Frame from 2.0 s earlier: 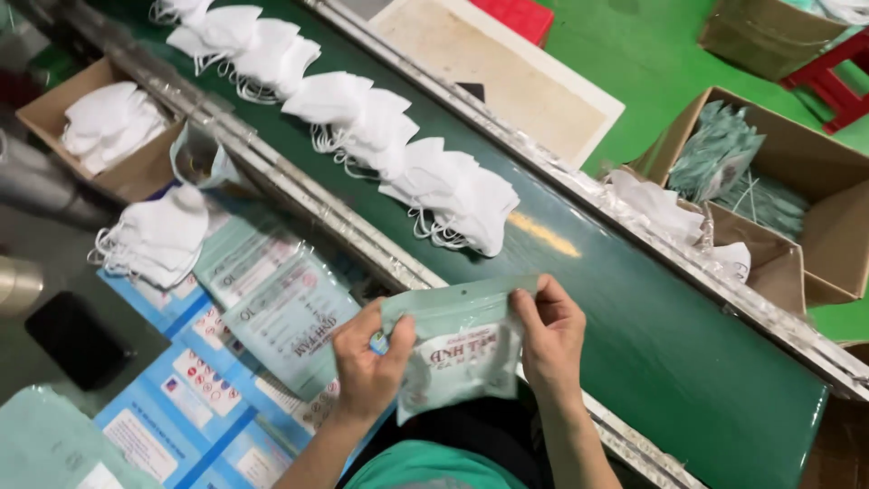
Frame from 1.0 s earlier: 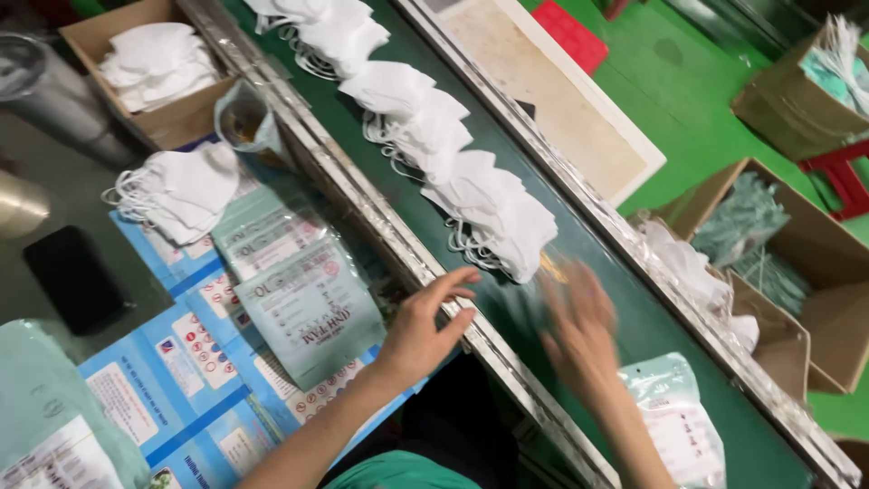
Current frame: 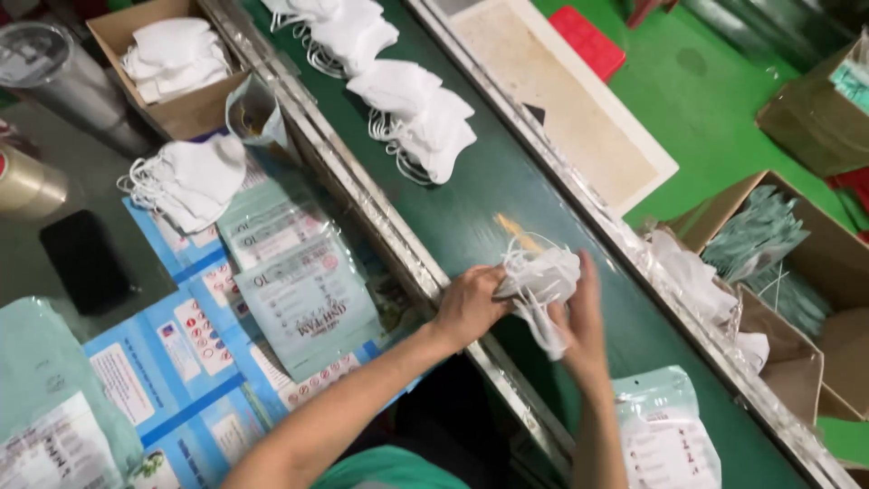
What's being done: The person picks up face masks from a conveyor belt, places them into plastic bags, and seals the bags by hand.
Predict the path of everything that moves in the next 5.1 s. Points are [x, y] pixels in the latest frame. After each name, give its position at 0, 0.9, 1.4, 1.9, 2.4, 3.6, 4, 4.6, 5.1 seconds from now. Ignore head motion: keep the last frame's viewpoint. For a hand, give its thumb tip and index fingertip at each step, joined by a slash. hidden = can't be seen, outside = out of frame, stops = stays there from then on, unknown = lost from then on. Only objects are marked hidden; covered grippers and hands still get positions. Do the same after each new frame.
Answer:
green plastic mask bag: [308, 303] [286, 296] [275, 296] [281, 299] [297, 273] [447, 385] [674, 421] [660, 418] [660, 418]
stack of white face masks: [540, 283] [524, 275] [370, 341] [370, 337] [362, 316] [451, 379] [679, 414] hidden hidden
stack of white face masks: [414, 117] [414, 117] [414, 117] [414, 117] [414, 117] [414, 117] [414, 117] [489, 262] [523, 272]
left hand: [513, 303]/[513, 274] [339, 322]/[341, 313] [328, 348]/[328, 333] [339, 354]/[327, 353] [349, 324]/[345, 306] [412, 337]/[405, 340] [467, 336]/[469, 304] [461, 259]/[465, 228] [499, 320]/[493, 242]
right hand: [542, 305]/[567, 263] [521, 290]/[517, 284] [369, 335]/[374, 323] [381, 328]/[385, 305] [394, 331]/[386, 319] [507, 324]/[504, 317] [624, 414]/[659, 384] [505, 282]/[495, 242] [496, 322]/[554, 254]

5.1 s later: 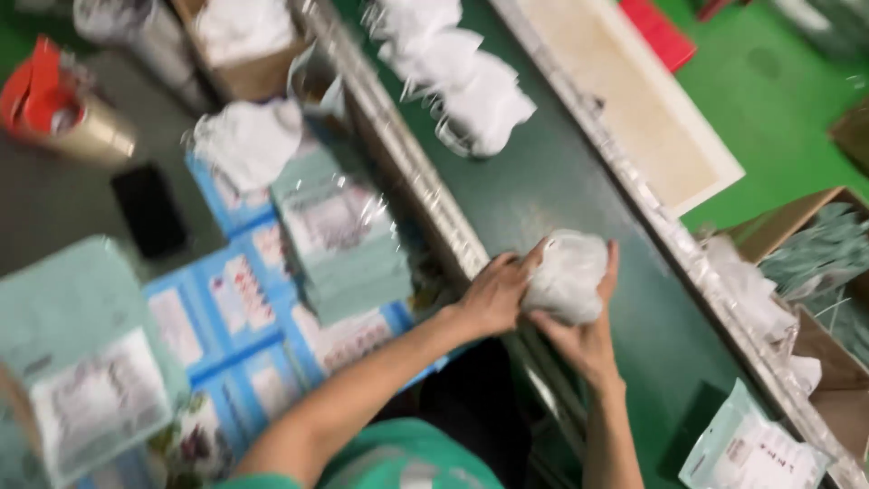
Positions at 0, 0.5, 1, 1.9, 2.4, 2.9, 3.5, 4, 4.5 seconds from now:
green plastic mask bag: [335, 217] [317, 245] [289, 271] [290, 350] outside [393, 431] [638, 414] [740, 422] [740, 422]
stack of white face masks: [566, 276] [534, 267] [400, 290] [405, 334] [415, 373] [443, 390] hidden hidden hidden
stack of white face masks: [464, 88] [464, 88] [464, 88] [464, 88] [464, 88] [464, 88] [464, 88] [543, 186] [608, 315]
left hand: [540, 321]/[542, 241] [360, 284]/[362, 282] [352, 292]/[352, 272] [371, 367]/[369, 342] [391, 440]/[387, 420] [378, 377]/[386, 370] [461, 371]/[459, 343] [503, 295]/[503, 251] [586, 335]/[593, 266]
right hand: [539, 322]/[608, 258] [534, 285]/[533, 280] [401, 280]/[401, 276] [429, 375]/[428, 360] [449, 399]/[457, 371] [500, 372]/[502, 358] [699, 469]/[693, 442] [543, 220]/[516, 190] [608, 352]/[672, 288]

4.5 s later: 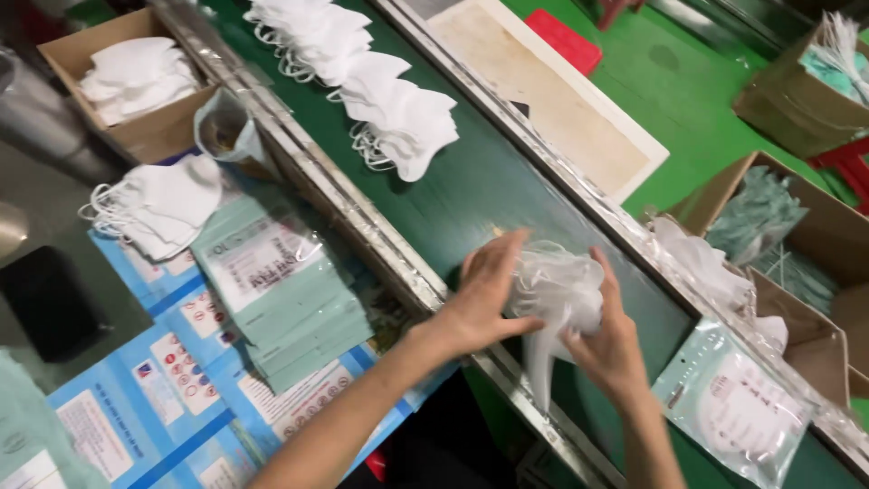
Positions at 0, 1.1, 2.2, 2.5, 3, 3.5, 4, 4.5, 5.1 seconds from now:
green plastic mask bag: [265, 261] [265, 261] [314, 262] [280, 284] [394, 357] [504, 373] [580, 409] hidden hidden
stack of white face masks: [554, 299] [563, 310] [355, 327] [363, 323] [420, 347] [500, 386] [571, 420] hidden hidden
stack of white face masks: [398, 114] [398, 114] [398, 114] [398, 114] [398, 114] [398, 114] [398, 114] [398, 114] [541, 286]
left hand: [533, 322]/[526, 250] [356, 312]/[352, 311] [291, 343]/[259, 315] [343, 323]/[331, 303] [380, 381]/[360, 346] [465, 345]/[477, 333] [553, 383]/[552, 374] [471, 323]/[464, 275] [479, 270]/[489, 251]
right hand: [560, 336]/[607, 260] [574, 308]/[572, 291] [366, 313]/[373, 284] [394, 336]/[393, 316] [455, 342]/[459, 320] [570, 364]/[589, 345] [622, 390]/[621, 384] [557, 358]/[576, 287] [580, 308]/[586, 257]

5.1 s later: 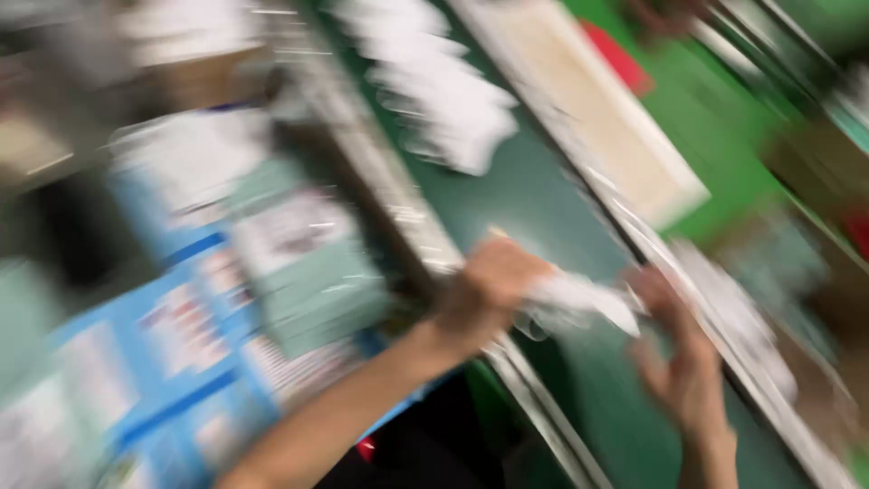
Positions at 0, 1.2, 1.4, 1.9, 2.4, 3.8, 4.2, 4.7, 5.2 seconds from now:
green plastic mask bag: [292, 234] [292, 234] [292, 234] [292, 237] [306, 277] [453, 363] [460, 395] outside outside
stack of white face masks: [577, 299] [583, 305] [588, 301] [354, 288] [376, 289] [457, 373] [465, 395] hidden hidden
stack of white face masks: [448, 109] [448, 109] [448, 109] [448, 109] [448, 109] [448, 109] [448, 109] [448, 109] [547, 287]
left hand: [533, 279]/[548, 261] [543, 319]/[548, 245] [447, 316]/[447, 291] [331, 285]/[332, 263] [367, 335]/[364, 326] [393, 345]/[401, 342] [437, 356]/[438, 357] [473, 351]/[482, 331] [507, 292]/[518, 254]
right hand: [630, 333]/[647, 281] [583, 329]/[601, 278] [601, 311]/[597, 292] [369, 283]/[371, 269] [388, 301]/[402, 280] [519, 339]/[533, 318] [529, 343]/[525, 338] [624, 406]/[659, 342] [567, 319]/[570, 265]

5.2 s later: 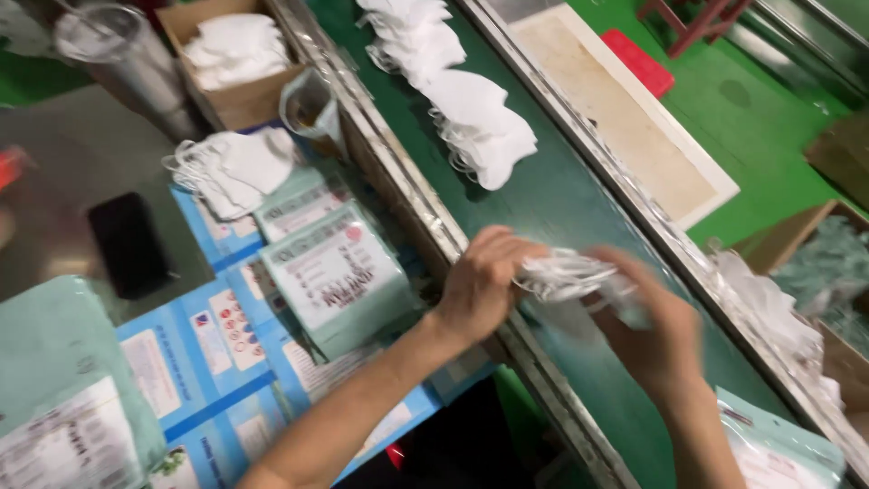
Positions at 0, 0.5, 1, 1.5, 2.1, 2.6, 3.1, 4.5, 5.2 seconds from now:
green plastic mask bag: [339, 278] [339, 278] [319, 283] [343, 295] [320, 288] [354, 268] [357, 298] hidden [810, 475]
stack of white face masks: [570, 281] [608, 314] [636, 322] [424, 338] [400, 355] [386, 330] [381, 293] hidden hidden
stack of white face masks: [479, 126] [479, 126] [479, 126] [479, 126] [479, 126] [479, 126] [479, 126] [479, 126] [642, 327]
left hand: [531, 280]/[540, 243] [580, 346]/[581, 256] [384, 313]/[384, 314] [375, 361]/[381, 338] [363, 325]/[358, 323] [377, 336]/[371, 321] [449, 417]/[452, 391] [500, 350]/[504, 317] [589, 319]/[603, 273]
right hand: [589, 308]/[591, 254] [576, 361]/[652, 285] [629, 324]/[637, 311] [434, 320]/[427, 311] [399, 336]/[404, 327] [404, 319]/[411, 303] [442, 322]/[430, 307] unknown

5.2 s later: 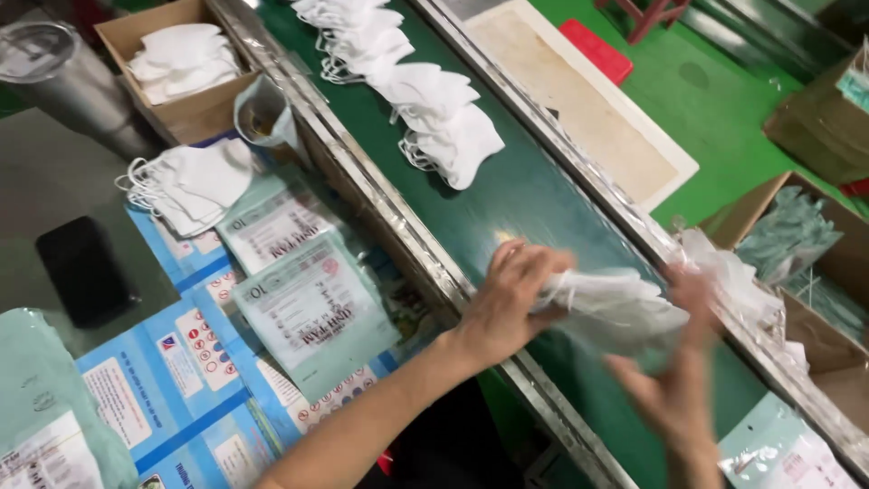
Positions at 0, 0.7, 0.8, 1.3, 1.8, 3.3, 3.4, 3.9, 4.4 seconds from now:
green plastic mask bag: [315, 310] [315, 310] [315, 310] [308, 291] [295, 290] [364, 361] [357, 382] [466, 392] hidden
stack of white face masks: [611, 307] [601, 309] [599, 295] [367, 349] [375, 339] [392, 367] [404, 373] [461, 401] hidden
left hand: [555, 303]/[563, 256] [566, 321]/[552, 232] [535, 326]/[526, 258] [335, 346]/[338, 322] [339, 350]/[339, 331] [356, 372]/[347, 341] [389, 380]/[392, 356] [412, 356]/[410, 356] [480, 348]/[479, 317]
right hand: [610, 335]/[692, 264] [611, 326]/[619, 290] [620, 315]/[618, 299] [390, 336]/[388, 323] [382, 330]/[381, 323] [423, 370]/[429, 351] [412, 399]/[417, 380] [534, 347]/[526, 348] unknown

